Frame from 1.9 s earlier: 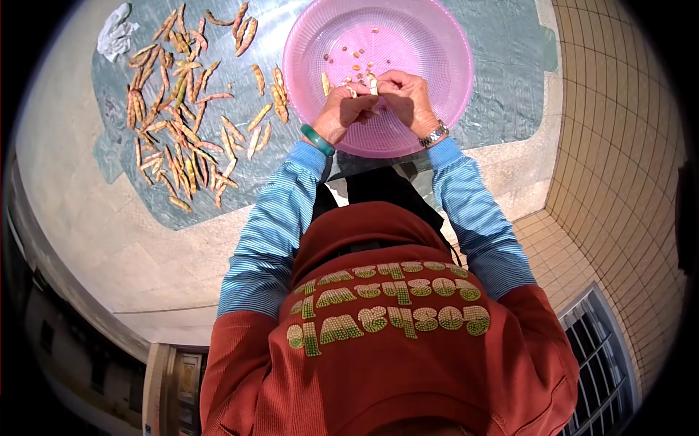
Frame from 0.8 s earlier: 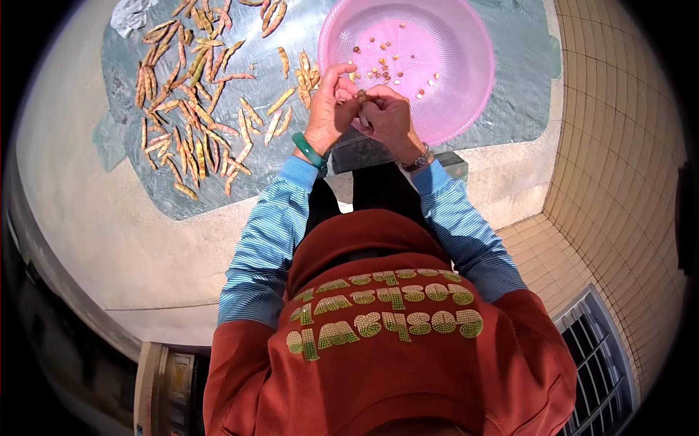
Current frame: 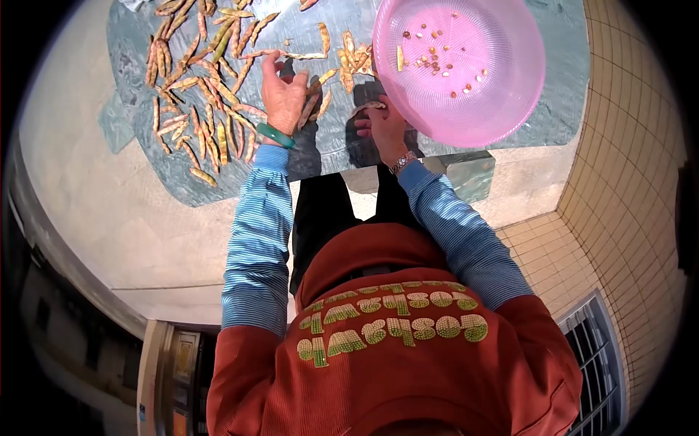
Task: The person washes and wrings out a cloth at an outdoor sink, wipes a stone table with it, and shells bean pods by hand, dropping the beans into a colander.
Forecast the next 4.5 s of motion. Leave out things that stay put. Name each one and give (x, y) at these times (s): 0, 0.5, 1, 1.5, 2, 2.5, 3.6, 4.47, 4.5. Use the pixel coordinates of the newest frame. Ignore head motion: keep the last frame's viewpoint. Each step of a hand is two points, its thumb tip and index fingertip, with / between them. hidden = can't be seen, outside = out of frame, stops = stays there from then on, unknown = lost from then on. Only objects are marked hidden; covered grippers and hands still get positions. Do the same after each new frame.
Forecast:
split pale bean pod: (305, 56) (303, 61) (303, 61) (303, 61) (303, 61) (303, 61) (303, 61) (332, 64) (333, 50)
short yellow-green pod piece: (400, 58) (400, 58) (400, 58) (439, 42) hidden hidden hidden hidden hidden
yellow bean pod: (324, 77) (327, 77) (330, 77) (332, 84) (338, 74) (343, 66) stops
left hand: (309, 72)/(289, 61) (340, 72)/(330, 71) (326, 88)/(329, 75) (330, 80)/(347, 68) (315, 85)/(313, 73) (312, 106)/(305, 105) (302, 90)/(302, 73) (326, 59)/(326, 51) (325, 59)/(324, 50)
right hand: (368, 109)/(367, 105) (358, 104)/(357, 91) (443, 24)/(441, 28) (439, 33)/(441, 33) (365, 91)/(363, 86) (321, 101)/(325, 103) (375, 64)/(373, 54) (389, 75)/(385, 77) (385, 80)/(383, 81)

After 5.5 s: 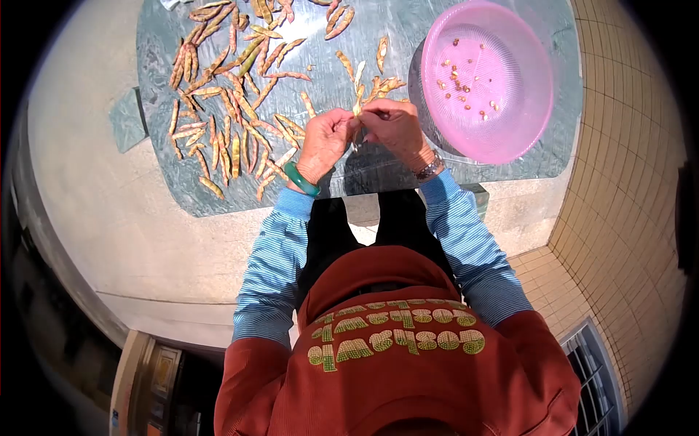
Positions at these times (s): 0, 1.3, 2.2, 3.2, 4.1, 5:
cream bean pod: (357, 113) (492, 116) (501, 100) (491, 97) (510, 84) (375, 50)
left hand: (354, 121)/(359, 126) (499, 109)/(494, 120) (492, 86)/(488, 85) (496, 85)/(495, 96) (483, 101)/(478, 92) (331, 25)/(331, 25)
right hand: (362, 117)/(361, 119) (500, 113)/(497, 121) (511, 84)/(507, 92) (495, 82)/(495, 84) (526, 75)/(526, 76) (374, 40)/(367, 38)

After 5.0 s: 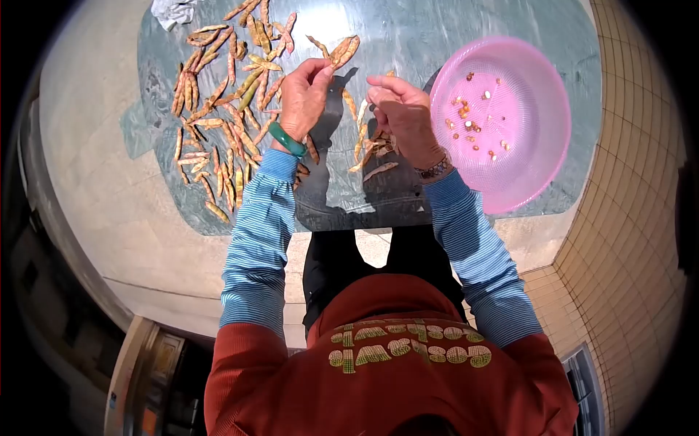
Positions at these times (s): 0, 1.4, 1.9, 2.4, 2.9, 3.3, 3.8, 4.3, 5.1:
pink speckled bean pod: (337, 52) (362, 204) (504, 170) (525, 133) (522, 148) (506, 155) (501, 158) (508, 150) (507, 159)
left hand: (329, 68)/(330, 66) (363, 201)/(362, 202) (500, 152)/(494, 163) (487, 135)/(489, 139) (475, 141)/(479, 131) (490, 143)/(489, 130) (495, 143)/(489, 137) (472, 138)/(472, 133) (501, 149)/(504, 155)
right hand: (372, 95)/(366, 88) (371, 185)/(367, 187) (505, 161)/(499, 165) (545, 128)/(540, 128) (539, 135)/(534, 135) (522, 146)/(510, 142) (514, 153)/(508, 145) (528, 153)/(525, 138) (521, 154)/(519, 144)

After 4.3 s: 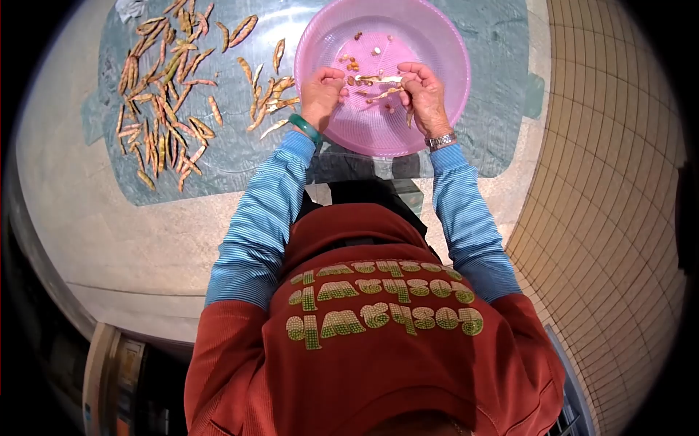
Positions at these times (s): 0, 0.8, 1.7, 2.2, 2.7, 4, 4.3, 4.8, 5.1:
pink speckled bean pod: (382, 85) (378, 91) (352, 105) (278, 106) (241, 77) hidden hidden hidden hidden
orange speckled bean pod: (245, 32) (245, 32) (245, 32) (245, 32) (246, 34) (280, 166) (266, 166) (329, 141) (367, 134)
left hand: (343, 79)/(345, 76) (366, 79)/(376, 88) (271, 84)/(277, 87) (261, 113)/(265, 115) (215, 126)/(216, 123) (276, 150)/(274, 154) (260, 153)/(262, 155) (334, 108)/(329, 126) (376, 110)/(370, 122)
right hand: (401, 82)/(397, 69) (390, 82)/(388, 74) (367, 94)/(358, 87) (283, 94)/(275, 90) (248, 29)/(262, 32) (276, 159)/(287, 171) (266, 152)/(270, 167) (336, 126)/(330, 138) (377, 116)/(371, 125)

